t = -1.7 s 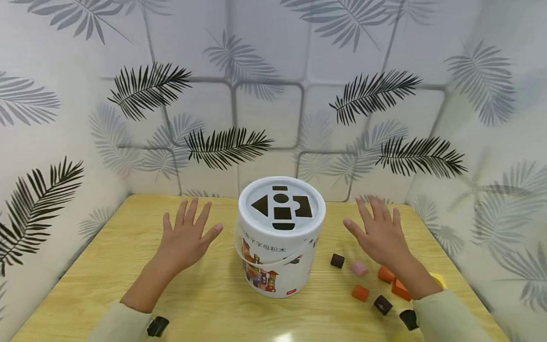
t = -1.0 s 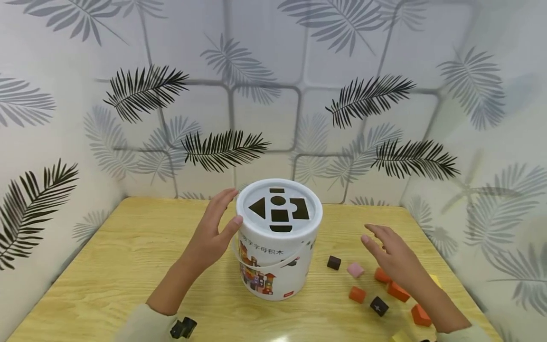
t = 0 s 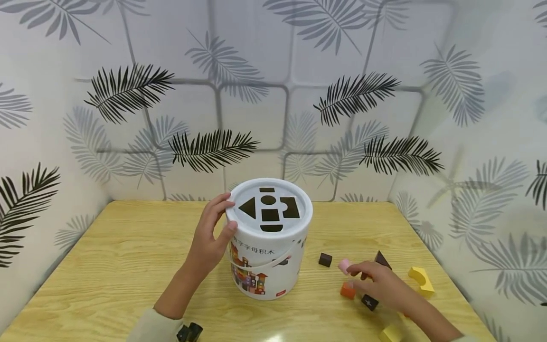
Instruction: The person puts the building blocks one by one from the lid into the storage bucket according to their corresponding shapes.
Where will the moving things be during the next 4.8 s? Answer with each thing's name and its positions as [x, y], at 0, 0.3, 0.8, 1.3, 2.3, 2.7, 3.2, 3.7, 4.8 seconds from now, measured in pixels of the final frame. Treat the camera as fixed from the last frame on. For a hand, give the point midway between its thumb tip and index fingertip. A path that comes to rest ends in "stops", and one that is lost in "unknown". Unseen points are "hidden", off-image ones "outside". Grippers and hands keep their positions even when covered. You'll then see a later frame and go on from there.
small flat orange block: [348, 291] [348, 291] [348, 289] [349, 262] [306, 192] [284, 186] [268, 186] hidden hidden
right hand: [342, 269] [342, 282] [342, 282] [345, 253] [308, 189] [286, 183] [270, 185] [272, 186] [324, 214]

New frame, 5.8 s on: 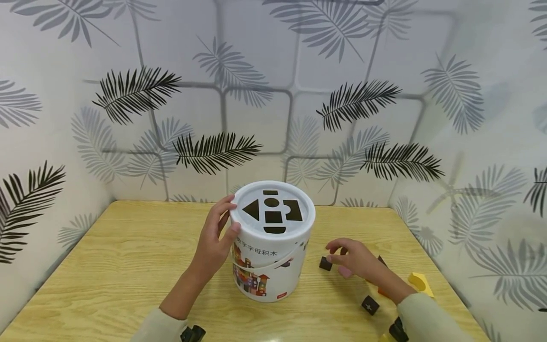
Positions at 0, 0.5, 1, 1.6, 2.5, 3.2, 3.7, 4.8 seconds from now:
small dark brown block: [326, 263] [326, 263] [328, 258] [335, 224] [293, 188] [272, 186] [270, 187] hidden
right hand: [324, 246] [323, 253] [324, 249] [333, 217] [295, 185] [276, 184] [273, 184] [319, 206]

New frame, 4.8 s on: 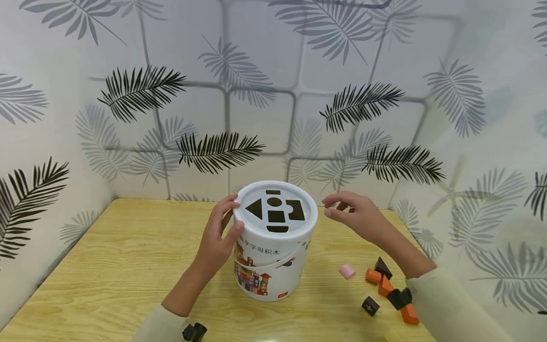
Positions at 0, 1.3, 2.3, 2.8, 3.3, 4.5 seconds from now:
yellow rectangular block: [391, 337] [391, 337] [390, 341] [388, 337] [373, 313] [331, 214]
right hand: [321, 206] [383, 311] [382, 321] [381, 317] [367, 298] [326, 210]

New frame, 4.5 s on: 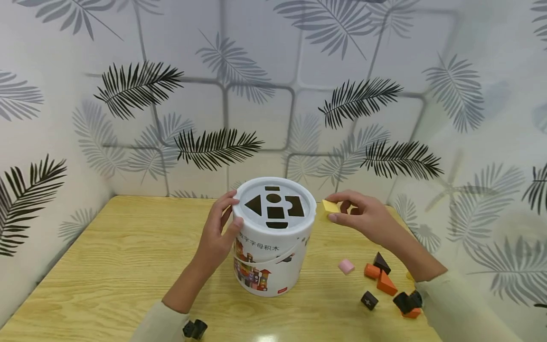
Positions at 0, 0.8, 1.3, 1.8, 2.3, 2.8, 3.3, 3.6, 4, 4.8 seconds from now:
yellow rectangular block: [330, 210] [277, 202] [278, 208] hidden hidden hidden hidden hidden hidden hidden
right hand: [325, 206] [279, 199] [279, 205] [292, 201] [329, 212] [344, 237] [344, 252] [342, 255] stops

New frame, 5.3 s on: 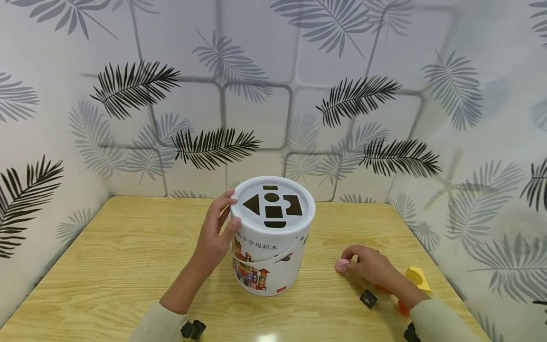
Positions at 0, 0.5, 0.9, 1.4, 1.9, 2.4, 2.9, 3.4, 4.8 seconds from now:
pink semicircular block: [342, 265] [342, 270] [343, 270] [344, 251] [338, 234] [310, 217] [279, 218] [272, 220] hidden
right hand: [336, 256] [335, 258] [336, 258] [338, 243] [334, 227] [310, 214] [281, 213] [273, 216] [322, 237]

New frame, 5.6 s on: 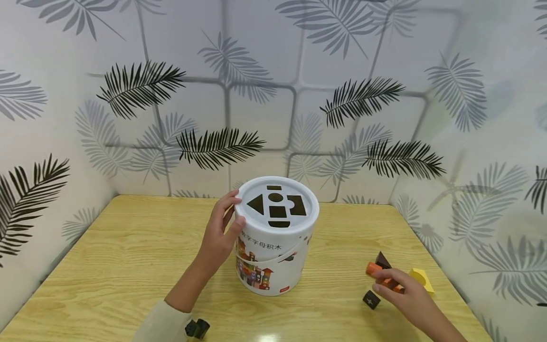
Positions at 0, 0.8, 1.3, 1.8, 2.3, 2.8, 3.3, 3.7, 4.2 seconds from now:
dark block with white symbol: [371, 299] [371, 300] [371, 299] [368, 291] [357, 262] [336, 222] [309, 198] [288, 187] [275, 181]
right hand: [365, 271] [365, 282] [364, 286] [361, 277] [352, 251] [334, 216] [308, 195] [291, 184] [279, 179]

